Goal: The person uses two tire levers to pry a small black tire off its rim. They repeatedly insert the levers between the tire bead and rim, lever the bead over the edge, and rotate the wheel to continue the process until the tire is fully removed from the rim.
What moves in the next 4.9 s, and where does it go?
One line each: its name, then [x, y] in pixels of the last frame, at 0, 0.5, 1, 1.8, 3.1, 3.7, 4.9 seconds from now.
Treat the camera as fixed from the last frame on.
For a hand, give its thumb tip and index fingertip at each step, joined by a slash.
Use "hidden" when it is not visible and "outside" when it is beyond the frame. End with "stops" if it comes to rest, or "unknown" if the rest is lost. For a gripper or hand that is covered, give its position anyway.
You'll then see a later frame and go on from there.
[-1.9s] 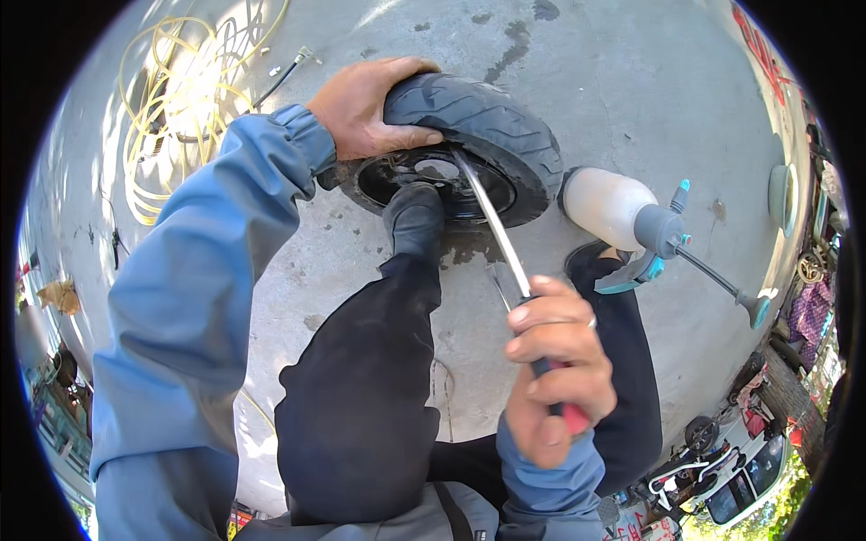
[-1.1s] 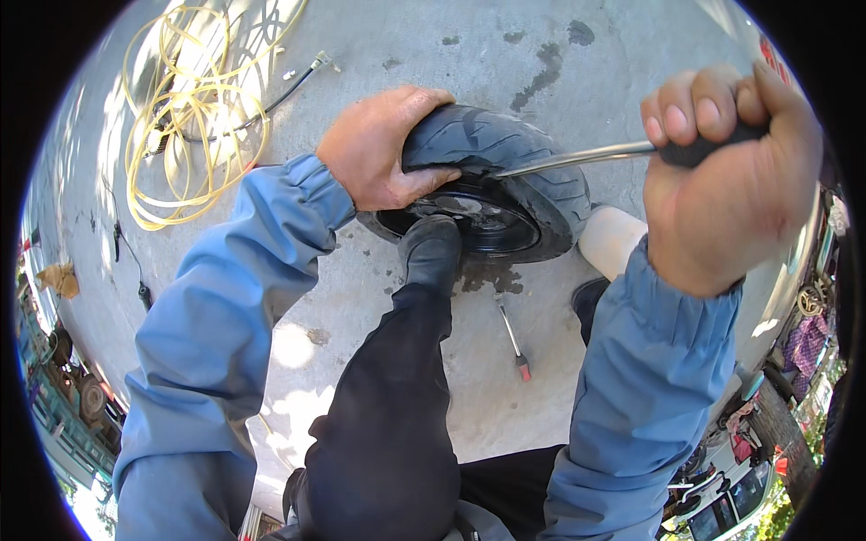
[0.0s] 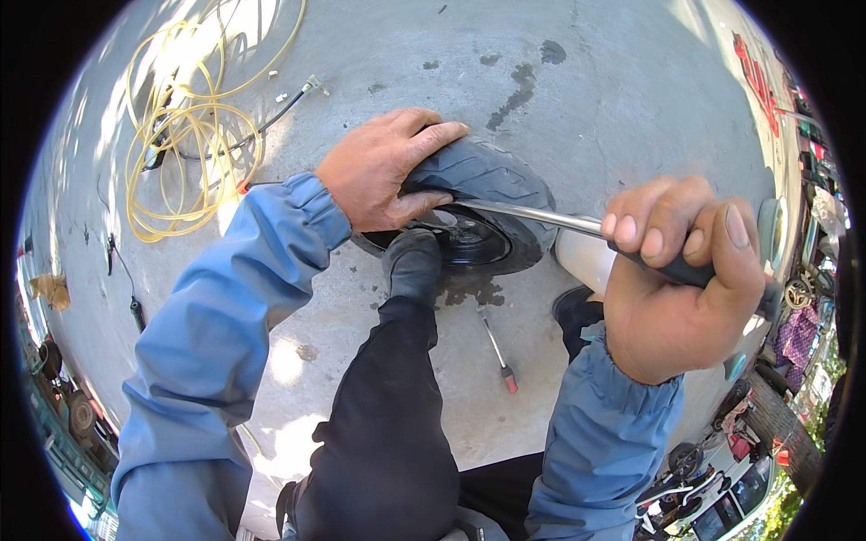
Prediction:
small black tire on rim: [463, 203] [471, 210] [480, 208] [483, 205] [484, 206] [479, 205] [491, 223]
long tire lever with black and red handle: [595, 227] [620, 356] [570, 360] [647, 204] [641, 206] [636, 216] [634, 161]
left hand: [434, 201]/[463, 127] [455, 202]/[477, 125] [460, 204]/[476, 136] [473, 199]/[485, 133] [467, 202]/[472, 137] [469, 194]/[472, 129] [618, 182]/[617, 150]
right hand: [736, 221]/[699, 264] [711, 433]/[674, 430] [619, 458]/[593, 438] [731, 167]/[715, 199] [704, 170]/[686, 189] [720, 185]/[705, 211] [686, 103]/[651, 103]

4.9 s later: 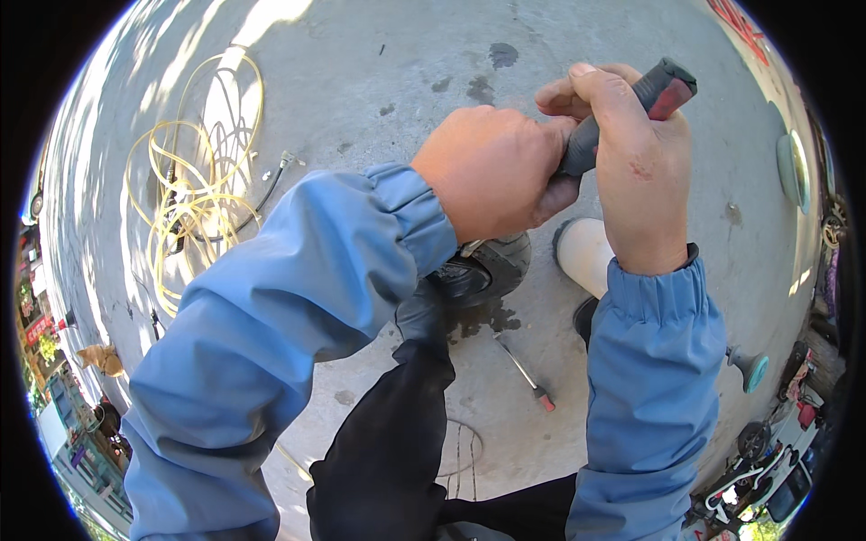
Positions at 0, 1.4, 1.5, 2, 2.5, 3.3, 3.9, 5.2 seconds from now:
small black tire on rim: [474, 264] [474, 264] [474, 264] [474, 264] [474, 264] [474, 264] [426, 239] [406, 234]
long tire lever with black and red handle: [568, 160] [577, 177] [576, 177] [574, 178] [557, 167] [545, 167] [540, 135] hidden
white and teal pump sprayer: [589, 254] [533, 341] [523, 338] [541, 343] [654, 263] [655, 243] stops
left hand: [565, 188]/[557, 151] [553, 226]/[514, 195] [555, 228]/[513, 193] [540, 214]/[512, 191] [527, 198]/[505, 183] [528, 206]/[503, 180] [385, 256]/[384, 186] [366, 261]/[341, 195]
right hand: [590, 65]/[563, 83] [580, 386]/[558, 410] [576, 380]/[560, 412] [579, 398]/[563, 407] [666, 291]/[656, 308] outside/[646, 44] outside/[576, 17] unknown

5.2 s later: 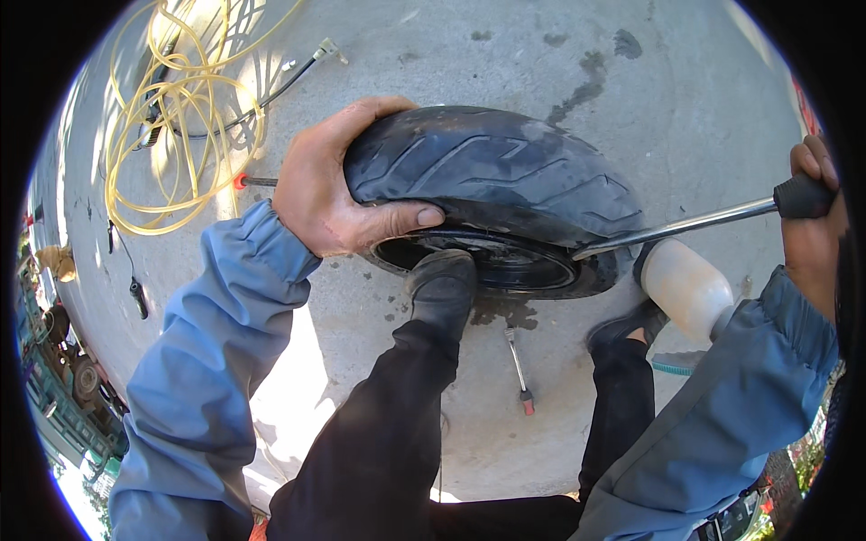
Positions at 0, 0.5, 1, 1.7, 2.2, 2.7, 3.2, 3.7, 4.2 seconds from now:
small black tire on rim: [487, 200] [487, 201] [472, 208] [500, 208] [560, 230] [555, 245] [544, 252] [541, 248] [550, 244]
long tire lever with black and red handle: hidden hidden [750, 197] [742, 255] [751, 346] [678, 435] [632, 402] [606, 414] [644, 396]
left hand: [432, 225]/[413, 111] [432, 223]/[423, 106] [450, 212]/[441, 109] [453, 231]/[452, 96] [552, 233]/[590, 151] [541, 234]/[577, 151] [541, 235]/[575, 151] [539, 227]/[563, 150] [541, 237]/[562, 166]

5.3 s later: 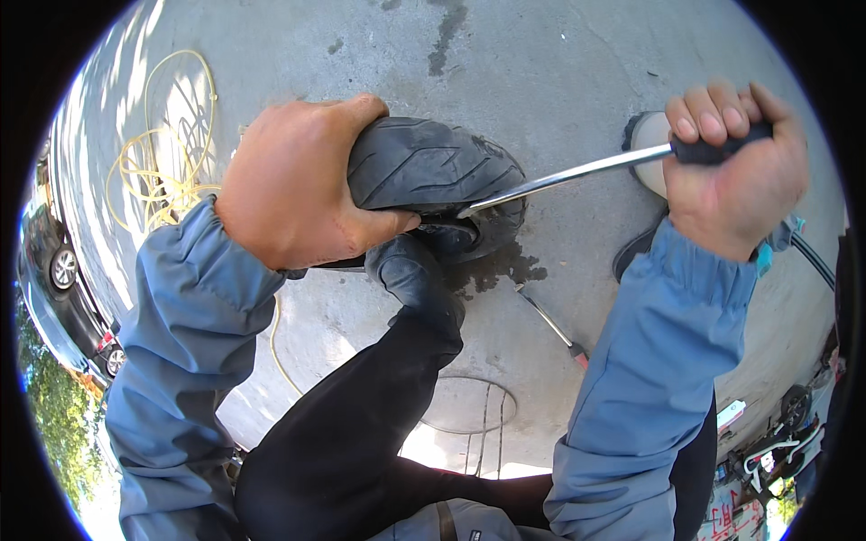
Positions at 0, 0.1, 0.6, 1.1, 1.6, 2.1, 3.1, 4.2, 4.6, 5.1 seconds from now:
small black tire on rim: [422, 189] [431, 186] [418, 193] [426, 190] [423, 191] [416, 198] [419, 204] [415, 192] [391, 190] [389, 183]
long tire lever with black and red handle: [636, 156] [639, 139] [570, 350] [630, 142] [627, 272] [533, 378] [514, 404] [575, 116] [580, 113] [609, 102]
left hand: [386, 208]/[381, 124] [387, 209]/[380, 125] [382, 209]/[374, 125] [383, 215]/[377, 131] [383, 209]/[379, 127] [393, 213]/[373, 132] [383, 226]/[362, 151] [379, 212]/[369, 124] [312, 230]/[269, 115] [317, 217]/[287, 138]
right hand: [760, 91]/[759, 126] [751, 69]/[752, 105] [670, 446]/[636, 439] [735, 61]/[736, 101] [802, 265]/[750, 299] [574, 474]/[563, 452] [527, 480]/[532, 465] outside [660, 7]/[642, 61] outside/[668, 34]

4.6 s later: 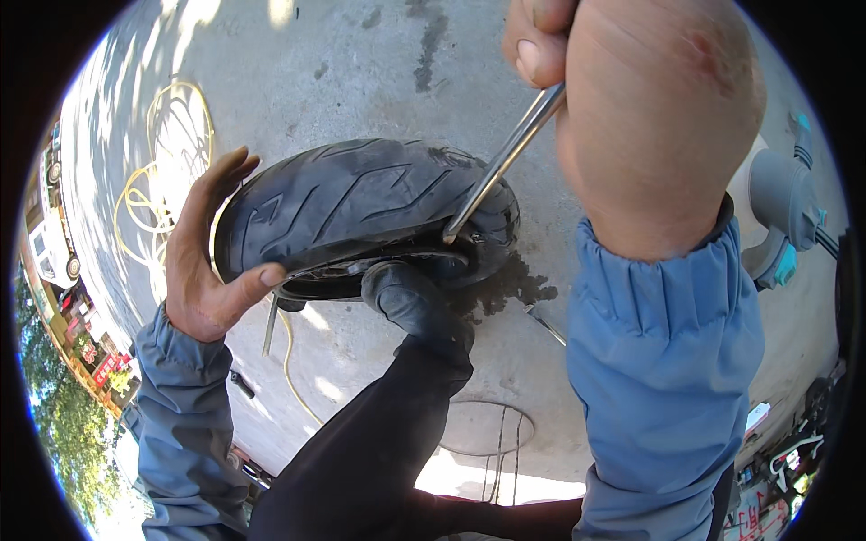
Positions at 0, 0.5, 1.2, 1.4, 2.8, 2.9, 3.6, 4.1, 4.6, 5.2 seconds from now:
small black tire on rim: [372, 219] [372, 211] [371, 219] [373, 220] [355, 238] [355, 238] [356, 231] [360, 229] [353, 235] [351, 228]
long tire lever with black and red handle: [544, 105] [587, 90] [531, 217] [481, 272] [566, 188] [575, 191] [580, 328] [618, 504] [202, 460] [272, 448]
left hand: [284, 271]/[241, 153] [295, 255]/[264, 173] [318, 232]/[282, 155] [317, 230]/[244, 164] [196, 413]/[176, 402] [184, 405]/[163, 391] [297, 261]/[269, 180] [295, 248]/[272, 171] [291, 250]/[263, 182] [290, 244]/[260, 182]
right hand: outside/[609, 24] outside [654, 4]/[653, 78] [428, 89]/[504, 155] [581, 87]/[602, 101] [599, 88]/[614, 103] unknown

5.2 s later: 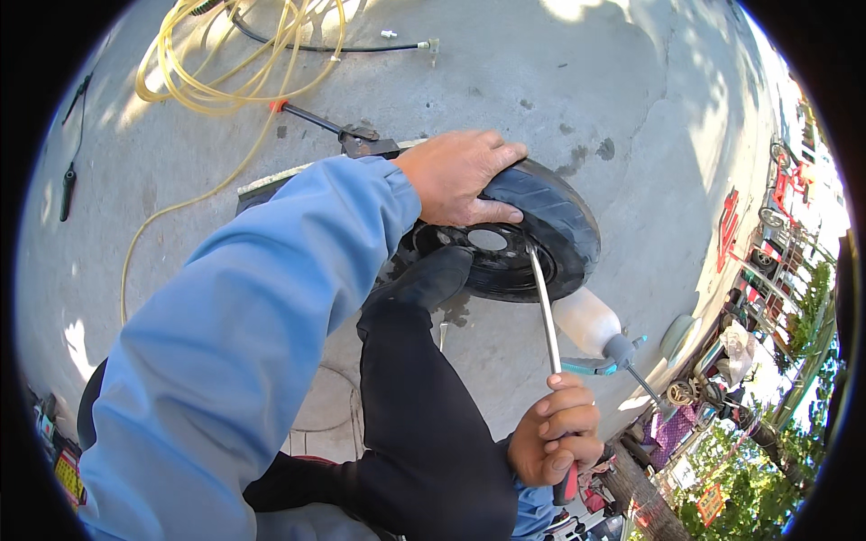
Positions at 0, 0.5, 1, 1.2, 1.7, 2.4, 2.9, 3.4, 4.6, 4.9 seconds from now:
long tire lever with black and red handle: [555, 358] [646, 200] [549, 332] [552, 335] [634, 243] [647, 198] [640, 169] [649, 208] [650, 238] [636, 243]
left hand: [510, 214]/[520, 154] [526, 221]/[526, 162] [518, 215]/[524, 155] [515, 217]/[526, 155] [475, 211]/[495, 146] [490, 207]/[493, 145] [488, 206]/[494, 150] [477, 218]/[495, 149] [487, 214]/[506, 150] [487, 220]/[507, 155]
right hand: [565, 466]/[552, 446] [714, 138]/[704, 168] [550, 431]/[545, 414] [559, 431]/[553, 416] [735, 240]/[711, 258] [729, 150]/[707, 177] [705, 105]/[695, 140] [729, 167]/[710, 200] [745, 199]/[717, 224] [742, 249]/[720, 266]

